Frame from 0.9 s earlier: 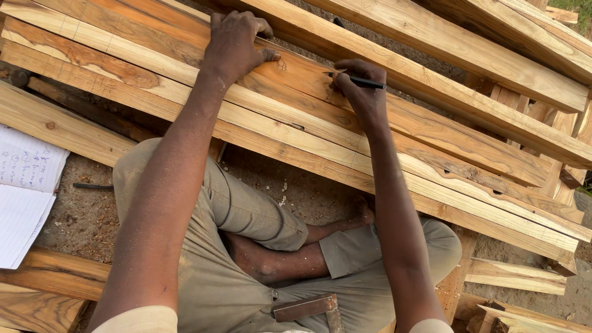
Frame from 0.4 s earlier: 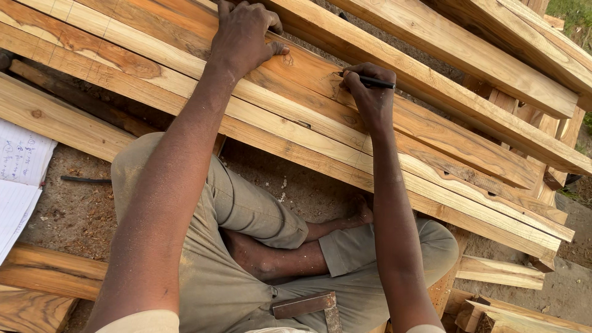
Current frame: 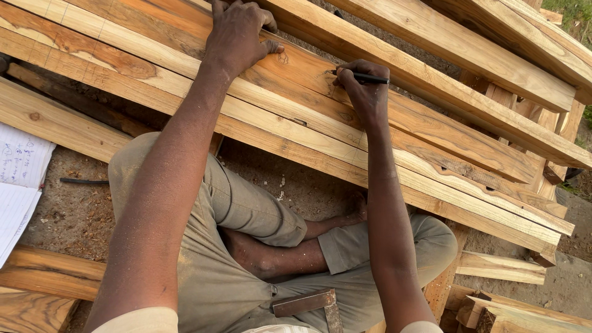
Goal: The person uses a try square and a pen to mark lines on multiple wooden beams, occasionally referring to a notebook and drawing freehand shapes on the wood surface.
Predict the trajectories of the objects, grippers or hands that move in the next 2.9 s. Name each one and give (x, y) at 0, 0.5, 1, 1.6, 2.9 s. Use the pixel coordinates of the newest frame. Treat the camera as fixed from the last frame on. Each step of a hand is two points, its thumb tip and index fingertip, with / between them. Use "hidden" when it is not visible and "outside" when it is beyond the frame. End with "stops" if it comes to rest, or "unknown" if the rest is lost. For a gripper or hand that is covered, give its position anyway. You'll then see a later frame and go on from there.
black pen: (363, 77) (358, 79) (360, 80) (408, 198) (418, 254)
long light-brown wooden beam: (282, 149) (282, 149) (282, 149) (282, 149) (290, 164)
left hand: (282, 49)/(272, 30) (283, 51)/(274, 29) (283, 52)/(274, 30) (298, 71)/(287, 59) (275, 206)/(283, 186)
right hand: (342, 70)/(337, 71) (337, 75)/(332, 74) (338, 74)/(333, 74) (392, 184)/(398, 170) (393, 242)/(402, 227)

